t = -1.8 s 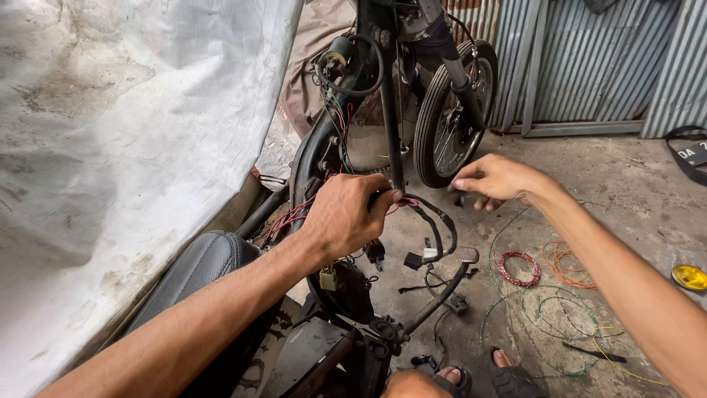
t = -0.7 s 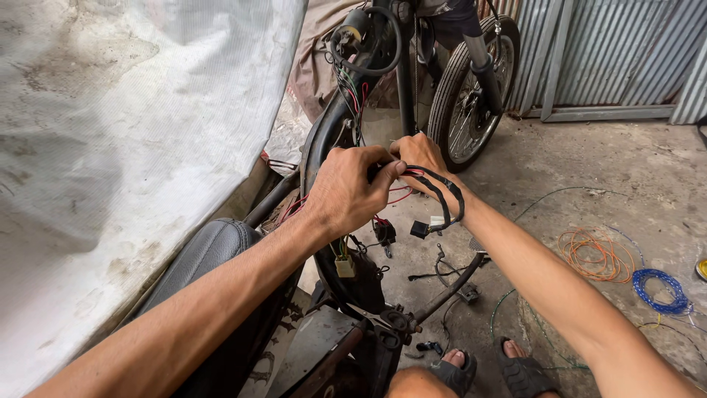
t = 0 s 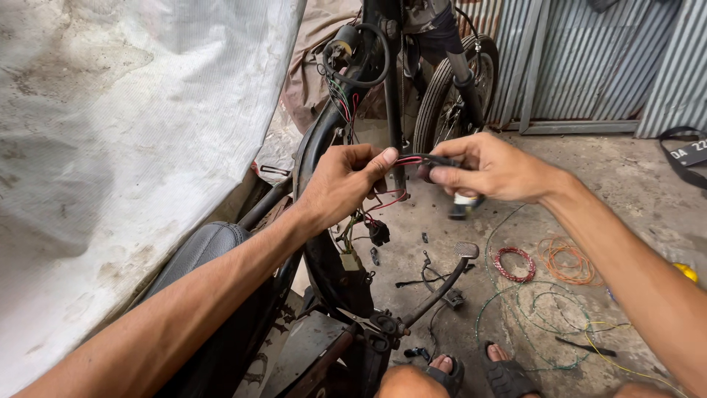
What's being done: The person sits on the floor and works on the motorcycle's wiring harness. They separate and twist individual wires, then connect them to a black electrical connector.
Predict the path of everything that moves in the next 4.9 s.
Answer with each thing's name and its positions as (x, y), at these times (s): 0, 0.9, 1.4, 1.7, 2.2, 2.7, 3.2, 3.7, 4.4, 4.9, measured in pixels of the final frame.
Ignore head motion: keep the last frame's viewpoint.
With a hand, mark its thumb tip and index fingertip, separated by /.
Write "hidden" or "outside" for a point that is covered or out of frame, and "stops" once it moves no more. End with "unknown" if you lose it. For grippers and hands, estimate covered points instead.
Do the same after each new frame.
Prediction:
motorcycle wiring harness with connectors: (407, 160) (477, 180) (438, 167) (425, 159) (431, 108) (408, 114) (406, 115) (425, 137) (428, 109) (430, 113)
left hand: (393, 154)/(394, 174) (477, 228)/(462, 185) (428, 174)/(435, 156) (411, 146)/(412, 156) (377, 120)/(384, 122) (377, 109)/(381, 113) (371, 97)/(386, 96) (421, 127)/(432, 125) (397, 156)/(384, 130) (387, 149)/(382, 121)
right hand: (430, 177)/(421, 182) (550, 182)/(543, 194) (497, 163)/(483, 163) (496, 123)/(483, 130) (573, 45)/(561, 54) (561, 112)/(545, 115) (495, 163)/(494, 164) (435, 185)/(413, 156) (450, 97)/(434, 117) (455, 89)/(449, 101)

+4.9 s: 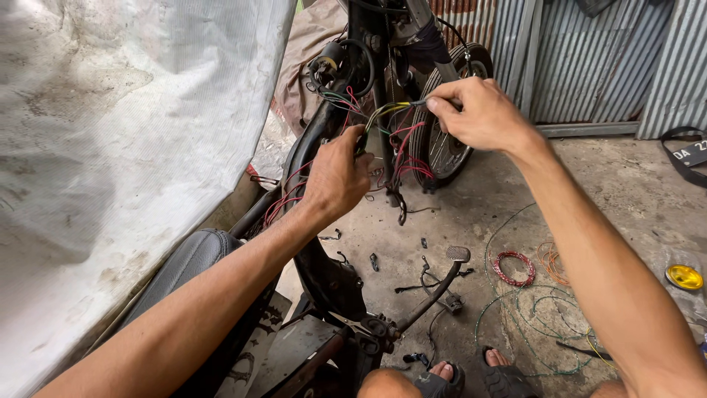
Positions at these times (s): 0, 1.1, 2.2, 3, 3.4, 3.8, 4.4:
motorcycle wiring harness with connectors: (409, 122) (426, 126) (448, 144) (465, 147) (466, 147) (452, 152) (421, 154)
left hand: (369, 156)/(365, 130) (385, 171)/(370, 184) (388, 250)/(373, 244) (363, 168)/(416, 130) (419, 185)/(405, 160) (384, 167)/(391, 166) (402, 134)/(398, 127)
right hand: (431, 98)/(427, 110) (483, 107)/(468, 103) (498, 117)/(503, 108) (518, 131)/(515, 135) (511, 128)/(510, 136) (499, 126)/(502, 133) (461, 151)/(471, 144)

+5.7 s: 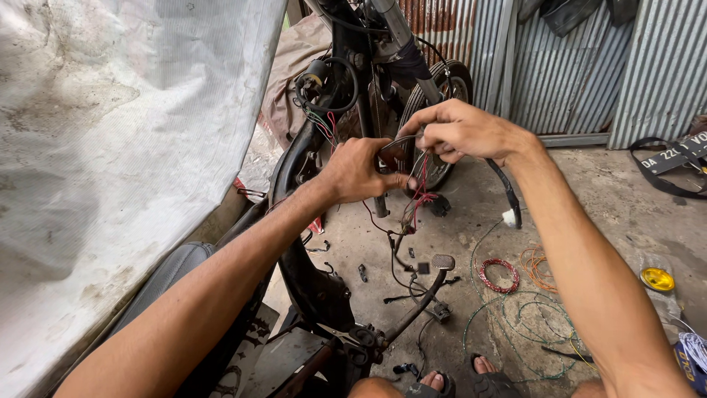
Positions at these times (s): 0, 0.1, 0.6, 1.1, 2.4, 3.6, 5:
motorcycle wiring harness with connectors: (421, 182) (420, 186) (431, 158) (436, 178) (453, 148) (451, 136) (406, 154)
left hand: (414, 183)/(402, 161) (414, 169)/(400, 159) (445, 224)/(450, 208) (444, 128)/(440, 97) (390, 175)/(400, 169) (336, 158)/(343, 168) (410, 98)/(397, 120)
right hand: (424, 143)/(401, 146) (423, 150)/(401, 144) (416, 131)/(400, 116) (427, 142)/(432, 136) (504, 28)/(487, 28) (491, 42)/(489, 24) (409, 100)/(406, 70)

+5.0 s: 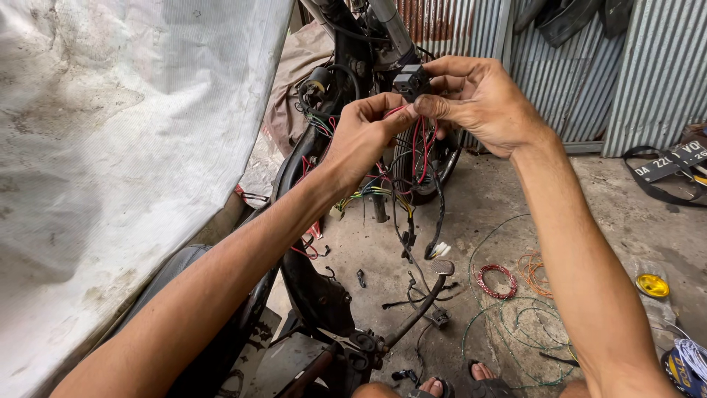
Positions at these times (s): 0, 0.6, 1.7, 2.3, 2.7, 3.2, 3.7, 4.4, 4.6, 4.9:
motorcycle wiring harness with connectors: (415, 160) (397, 158) (393, 169) (397, 175) (403, 179) (407, 172) (410, 172) (421, 177) (416, 178) (413, 177)
left hand: (421, 106)/(407, 127) (396, 116)/(395, 127) (385, 125)/(388, 128) (408, 148)/(404, 131) (413, 149)/(412, 124) (411, 161)/(421, 160) (358, 123)/(364, 122) (376, 226)/(390, 228) (370, 242)/(379, 240) (360, 251)/(372, 239)
right hand: (419, 108)/(416, 79) (406, 122)/(394, 94) (402, 125)/(388, 110) (414, 122)/(394, 111) (408, 120)/(403, 129) (414, 122)/(405, 117) (417, 117)/(408, 113) (438, 119)/(418, 95) (423, 110)/(410, 94) (418, 109)/(407, 91)

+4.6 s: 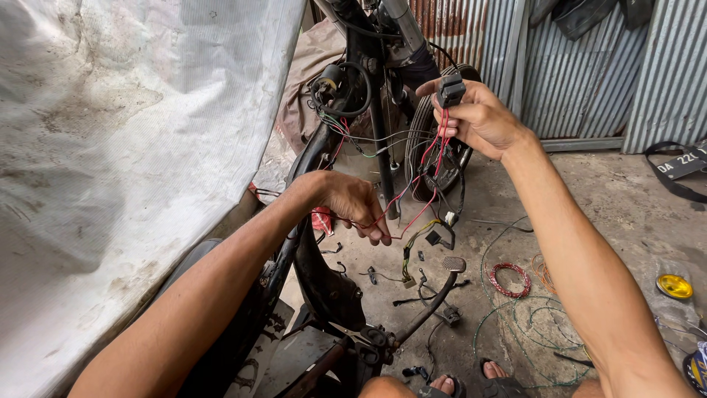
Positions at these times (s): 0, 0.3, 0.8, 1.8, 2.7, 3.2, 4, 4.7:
motorcycle wiring harness with connectors: (426, 175) (423, 174) (423, 172) (398, 173) (400, 176) (401, 181) (409, 182) (413, 214)
left hand: (380, 238)/(389, 237) (371, 247)/(382, 235) (410, 163)/(422, 144) (399, 161)/(398, 172) (397, 157)/(399, 171) (402, 156)/(403, 175) (414, 149)/(413, 165) (420, 168)/(421, 183)
right hand: (433, 107)/(420, 91) (429, 106)/(418, 89) (421, 112)/(409, 91) (415, 121)/(409, 112) (418, 119)/(416, 121) (419, 120)/(416, 122) (420, 179)/(436, 150) (422, 220)/(425, 218)

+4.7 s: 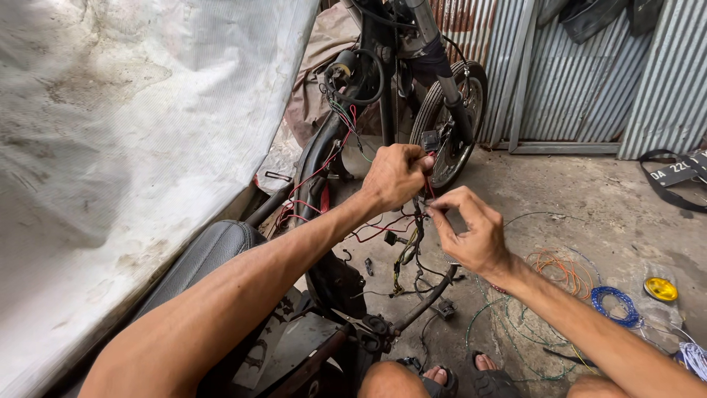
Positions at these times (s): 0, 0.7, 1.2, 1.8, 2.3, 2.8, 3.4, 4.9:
motorcycle wiring harness with connectors: (420, 203) (433, 199) (440, 199) (429, 203) (419, 182) (426, 192) (413, 195) (445, 219)
left hand: (429, 158)/(429, 174) (447, 157)/(446, 173) (459, 173)/(447, 174) (431, 191)/(435, 179) (430, 149)/(427, 151) (436, 144)/(439, 150) (414, 178)/(399, 163) (474, 283)/(447, 242)
right hand: (429, 210)/(433, 207) (442, 196)/(431, 190) (448, 195)/(439, 188) (436, 198)/(432, 191) (466, 188)/(454, 176) (429, 199)/(438, 183) (439, 180)/(439, 172) (459, 195)/(456, 175)

